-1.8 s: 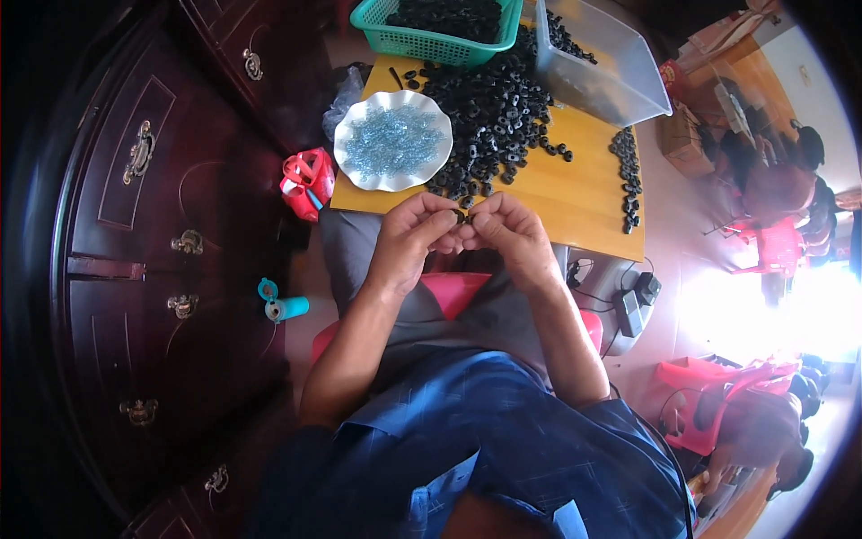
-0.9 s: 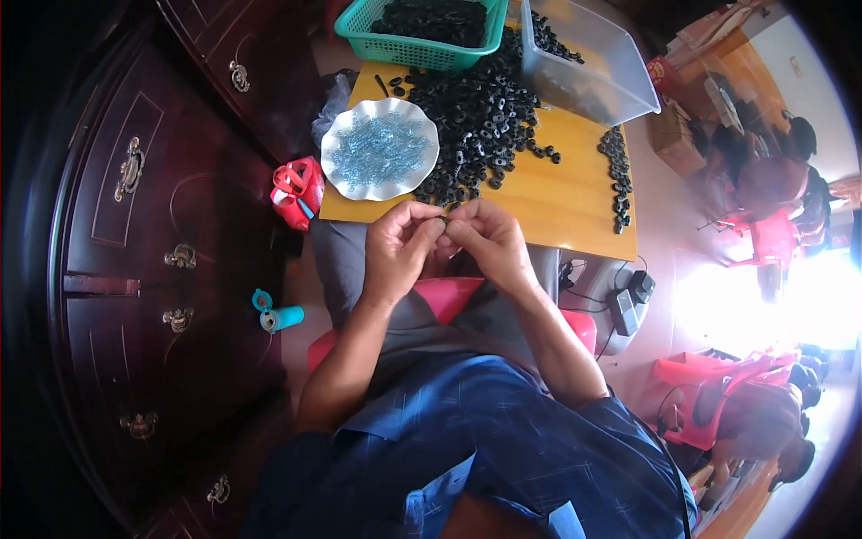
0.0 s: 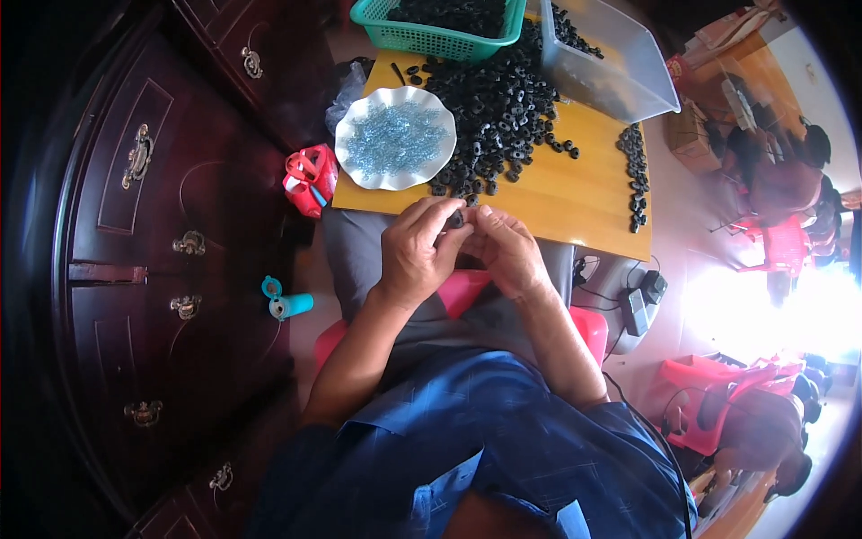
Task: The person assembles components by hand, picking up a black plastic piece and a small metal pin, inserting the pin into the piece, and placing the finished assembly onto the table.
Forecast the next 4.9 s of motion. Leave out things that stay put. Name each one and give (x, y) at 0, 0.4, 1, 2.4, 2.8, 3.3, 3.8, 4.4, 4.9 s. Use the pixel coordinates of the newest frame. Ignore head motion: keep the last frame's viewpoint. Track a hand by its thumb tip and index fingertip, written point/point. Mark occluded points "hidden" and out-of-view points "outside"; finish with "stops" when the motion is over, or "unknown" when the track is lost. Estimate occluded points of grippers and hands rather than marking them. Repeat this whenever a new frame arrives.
small black plastic piece: hidden hidden hidden hidden hidden hidden (549, 123) (457, 219) (442, 210)
left hand: (463, 223)/(460, 202) (460, 221)/(461, 197) (454, 221)/(450, 193) (457, 220)/(457, 214) (458, 222)/(458, 215) (460, 221)/(459, 216) (462, 223)/(461, 209) (463, 228)/(462, 214) (445, 217)/(444, 204)
right hand: (487, 208)/(460, 215) (481, 204)/(463, 218) (450, 213)/(452, 220) (553, 134)/(549, 129) (556, 142)/(553, 141) (564, 151)/(566, 145) (558, 131)/(555, 129) (499, 171)/(501, 170) (558, 120)/(559, 114)

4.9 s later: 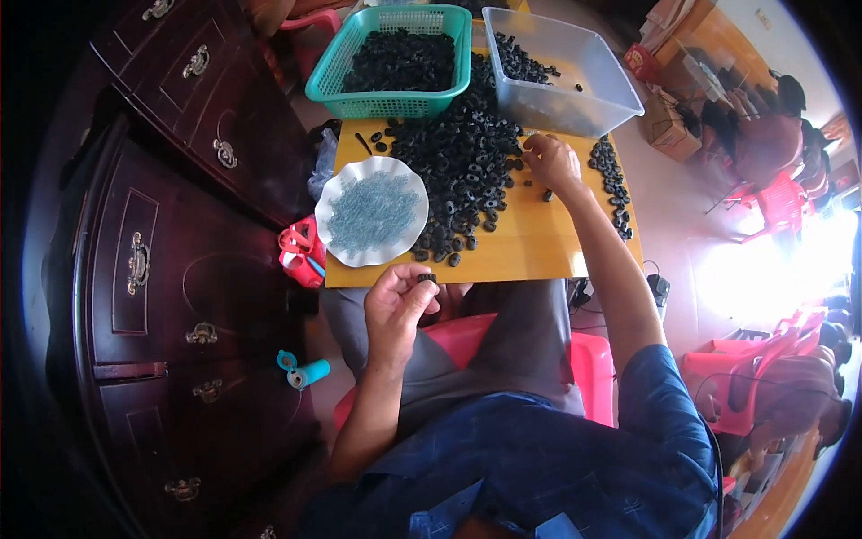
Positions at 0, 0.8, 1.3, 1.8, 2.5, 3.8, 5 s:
small black plastic piece: (427, 278) (424, 270) (436, 267) (423, 270) (446, 275) (455, 291) (413, 291)
left hand: (430, 284)/(427, 271) (413, 274)/(422, 258) (431, 273)/(434, 263) (430, 276)/(430, 261) (446, 284)/(445, 273) (446, 291)/(452, 285) (410, 292)/(413, 283)
right hand: (528, 154)/(528, 148) (517, 181)/(517, 180) (454, 244)/(448, 249) (460, 255)/(456, 254) (457, 263)/(459, 263) (470, 285)/(472, 285) (503, 182)/(509, 182)

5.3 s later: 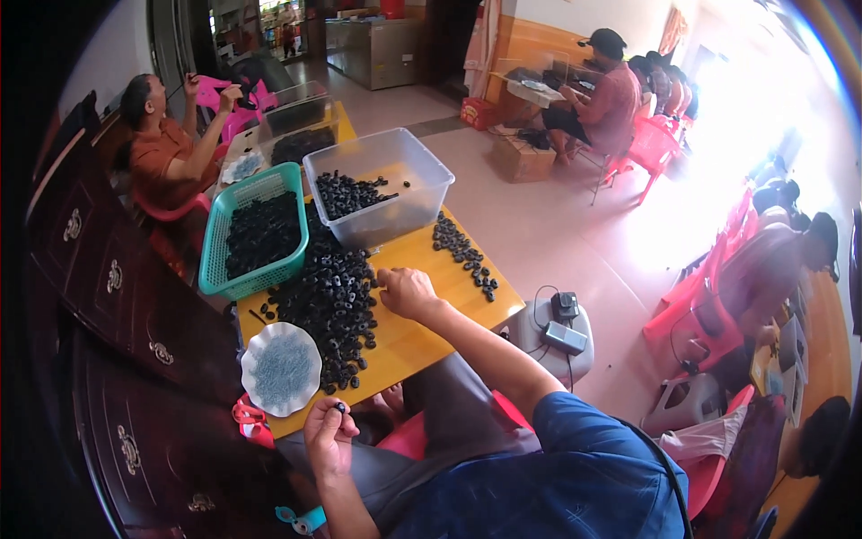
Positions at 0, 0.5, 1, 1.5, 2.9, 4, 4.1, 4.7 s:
small black plastic piece: (341, 407) (351, 408) (352, 408) (353, 406) (361, 409) (345, 395) (345, 396) hidden
left hand: (336, 409)/(336, 401) (342, 412)/(342, 405) (347, 411)/(345, 404) (348, 409)/(346, 403) (355, 412)/(352, 408) (350, 406)/(324, 390) (352, 406)/(324, 390) (343, 413)/(329, 400)
right hand: (389, 290)/(390, 286) (364, 391)/(365, 393) (357, 400)/(360, 401) (356, 393)/(360, 397) (364, 397)/(364, 399) (355, 393)/(355, 395) (354, 391)/(353, 394) (344, 394)/(345, 402)

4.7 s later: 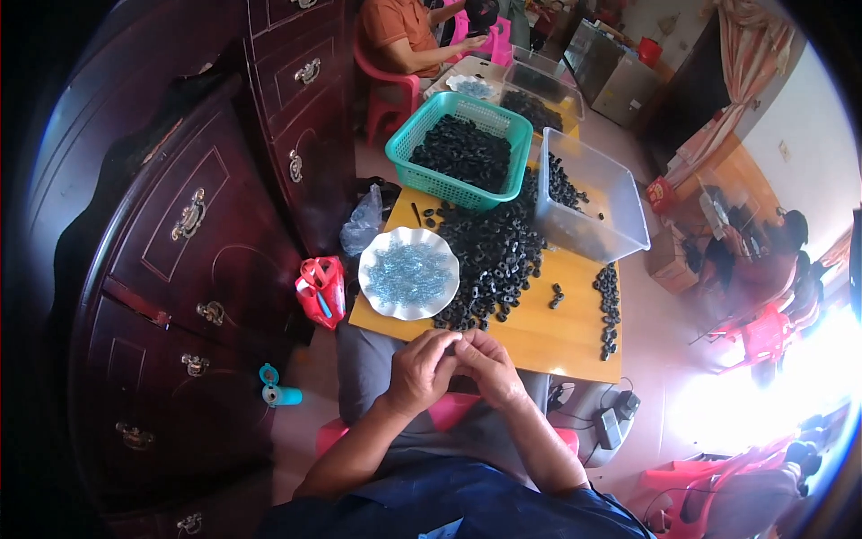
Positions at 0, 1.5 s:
right hand: (467, 340)/(459, 346) (548, 283)/(557, 284)

